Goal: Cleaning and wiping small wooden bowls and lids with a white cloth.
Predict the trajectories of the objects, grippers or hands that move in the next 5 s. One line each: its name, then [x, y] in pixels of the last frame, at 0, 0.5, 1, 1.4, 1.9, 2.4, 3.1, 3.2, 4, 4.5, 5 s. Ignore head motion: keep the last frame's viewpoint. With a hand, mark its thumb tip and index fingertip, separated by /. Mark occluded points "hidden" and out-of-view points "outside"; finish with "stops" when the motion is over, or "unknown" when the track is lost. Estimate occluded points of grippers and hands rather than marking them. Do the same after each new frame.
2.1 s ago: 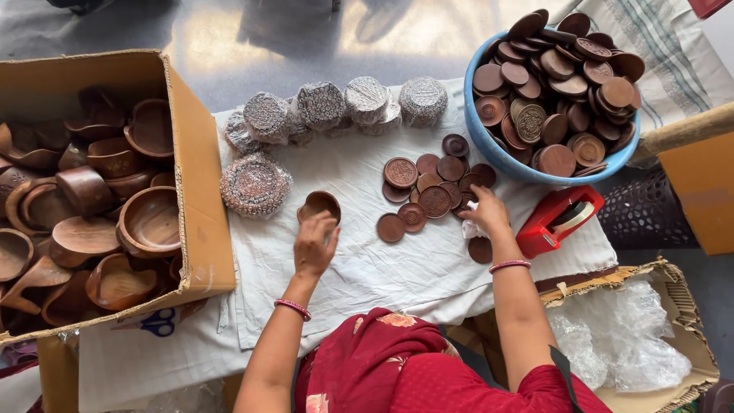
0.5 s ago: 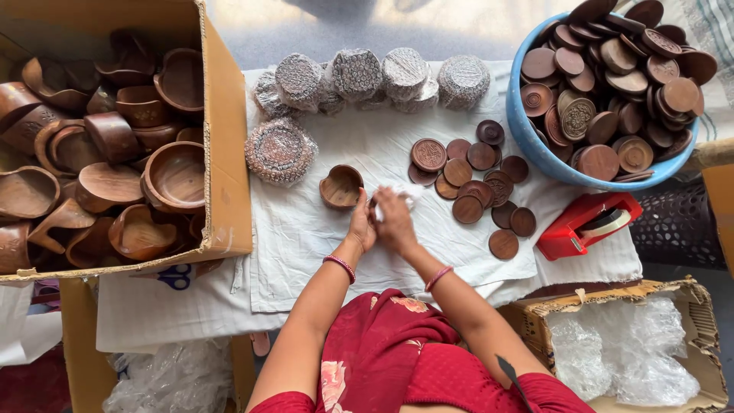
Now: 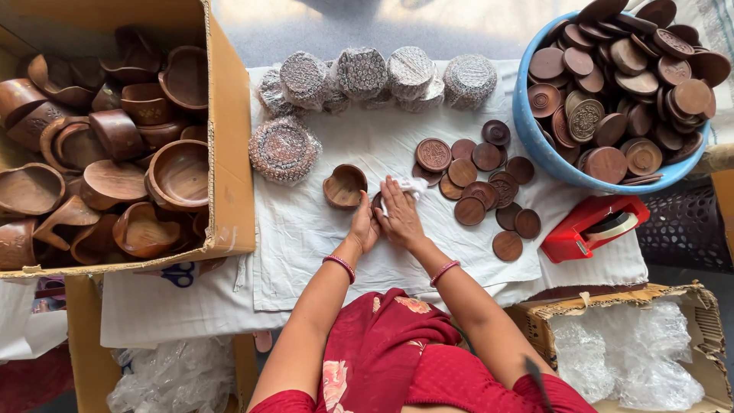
white wiping cloth: [409, 187] [386, 202] [384, 196] [390, 208] [389, 209] [392, 205] [392, 206] [388, 214] [392, 204] stops
right hand: [378, 212]/[381, 181] [389, 193]/[398, 188] [388, 204]/[386, 191] [395, 219]/[391, 207] [393, 221]/[391, 209] [397, 214]/[393, 206] [380, 221]/[374, 211] [386, 234]/[380, 223] [383, 218]/[377, 205] [384, 222]/[379, 210] [386, 220]/[383, 210]

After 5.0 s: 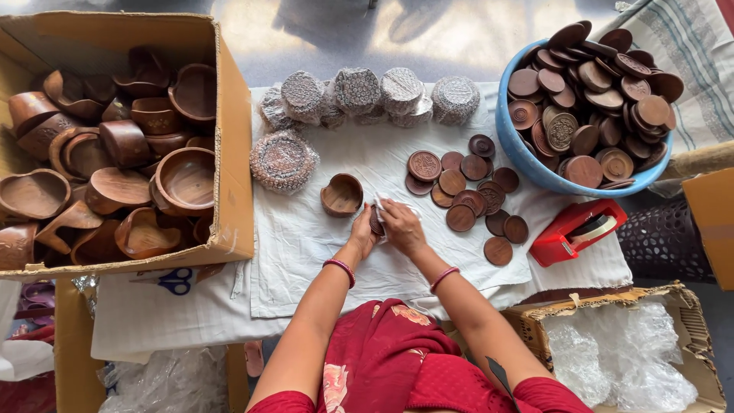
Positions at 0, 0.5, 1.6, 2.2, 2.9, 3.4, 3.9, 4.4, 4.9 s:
white wiping cloth: [387, 209] [385, 210] [381, 209] [394, 208] [396, 222] [396, 213] [406, 222] [404, 208] [394, 202]
right hand: [384, 221]/[380, 211] [388, 218]/[382, 209] [379, 220]/[374, 211] [379, 226]/[375, 218] [393, 238]/[387, 232] [381, 234]/[374, 221] [402, 236]/[397, 225] [405, 221]/[399, 209] [396, 211]/[391, 205]

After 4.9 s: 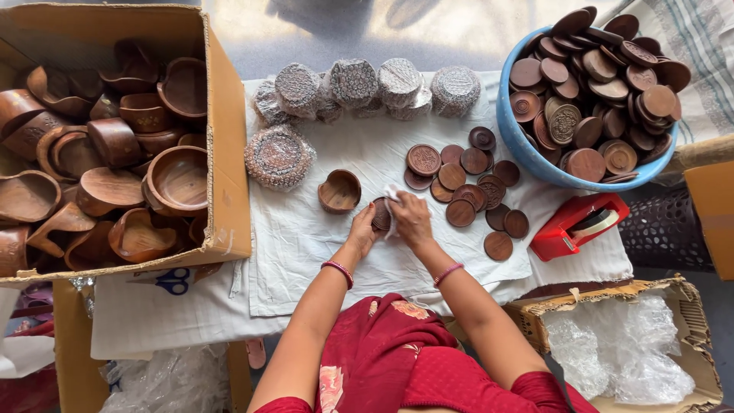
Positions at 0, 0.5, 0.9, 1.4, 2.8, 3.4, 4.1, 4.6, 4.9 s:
right hand: [394, 209]/[389, 203] [382, 225]/[375, 214] [395, 216]/[388, 209] [402, 223]/[397, 216] [377, 227]/[374, 216] [378, 237]/[375, 223] [394, 218]/[394, 204] [374, 239]/[372, 219] [379, 220]/[377, 202]

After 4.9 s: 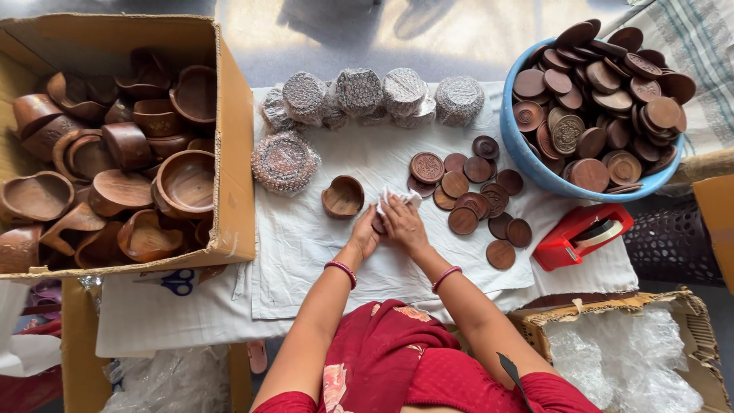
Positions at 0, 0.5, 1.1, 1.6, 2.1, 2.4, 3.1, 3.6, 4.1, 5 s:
white wiping cloth: [398, 201] [397, 203] [398, 208] [410, 206] [480, 195] [544, 204] [496, 201] [491, 207] [504, 200] [417, 210]
round dark wooden lid: [380, 221] [381, 221] [382, 217] [384, 214] [352, 190] [349, 186] [343, 197] stops
round brown wooden lid: [462, 221] [462, 221] [462, 221] [462, 221] [462, 221] [462, 221] [462, 221] [462, 221] [462, 221] [391, 222]
left hand: [368, 202]/[384, 202] [371, 203]/[387, 203] [370, 201]/[387, 205] [380, 205]/[386, 198] [382, 210]/[366, 188] [380, 208]/[377, 185] [399, 217]/[397, 208] [394, 214]/[395, 208] [393, 215]/[394, 208] [385, 214]/[395, 213]
right hand: [383, 219]/[382, 201] [382, 223]/[383, 203] [378, 226]/[377, 208] [411, 224]/[404, 206] [489, 201]/[490, 186] [547, 209]/[551, 194] [475, 215]/[495, 186] [482, 209]/[494, 195] [497, 187]/[511, 189] [385, 231]/[392, 205]

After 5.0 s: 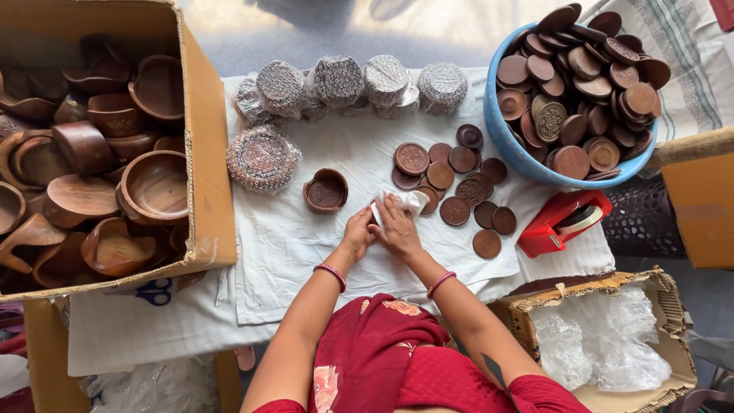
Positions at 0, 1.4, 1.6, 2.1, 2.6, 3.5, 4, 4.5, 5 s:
right hand: [370, 226]/[377, 199] [372, 217]/[370, 202] [376, 221]/[372, 205] [378, 226]/[387, 204] [386, 230]/[383, 215] [378, 242]/[374, 224] [374, 236]/[372, 215] [369, 232]/[368, 215] [385, 215]/[390, 208]

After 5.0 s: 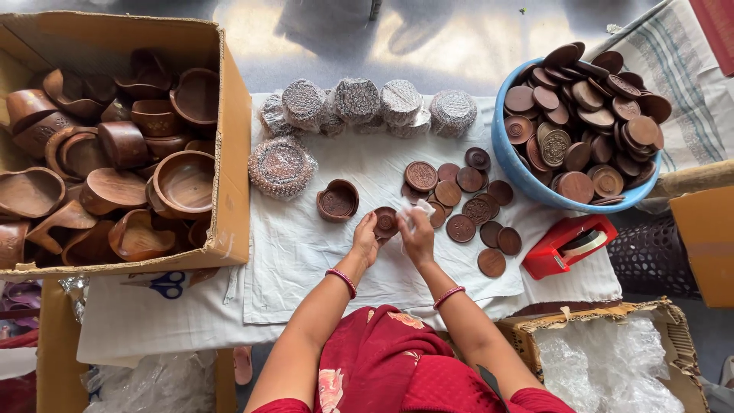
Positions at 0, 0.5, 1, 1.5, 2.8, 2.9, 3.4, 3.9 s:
white wiping cloth: [416, 211] [396, 213] [401, 205] [404, 204] [435, 176] [436, 178] [392, 196] [399, 192]
round brown wooden lid: [384, 223] [374, 214] hidden hidden [332, 190] [333, 191] stops
plain reddish wooden lid: [414, 194] [414, 194] [414, 194] [414, 194] hidden hidden [369, 207] [371, 213]
carved wooden lid with light rim: [421, 176] [421, 176] [421, 176] [421, 176] [424, 145] stops
left hand: [374, 213]/[382, 211] [350, 200]/[381, 205] [349, 196]/[381, 196] [349, 201]/[380, 202] [368, 211]/[352, 178] [364, 214]/[353, 181] [357, 193]/[380, 193] [362, 201]/[379, 204]
right hand: [393, 222]/[398, 215] [373, 239]/[368, 216] [364, 238]/[368, 206] [366, 238]/[371, 206] [398, 185]/[416, 166] [404, 189]/[418, 173] [373, 229]/[372, 211] [372, 216]/[372, 200]

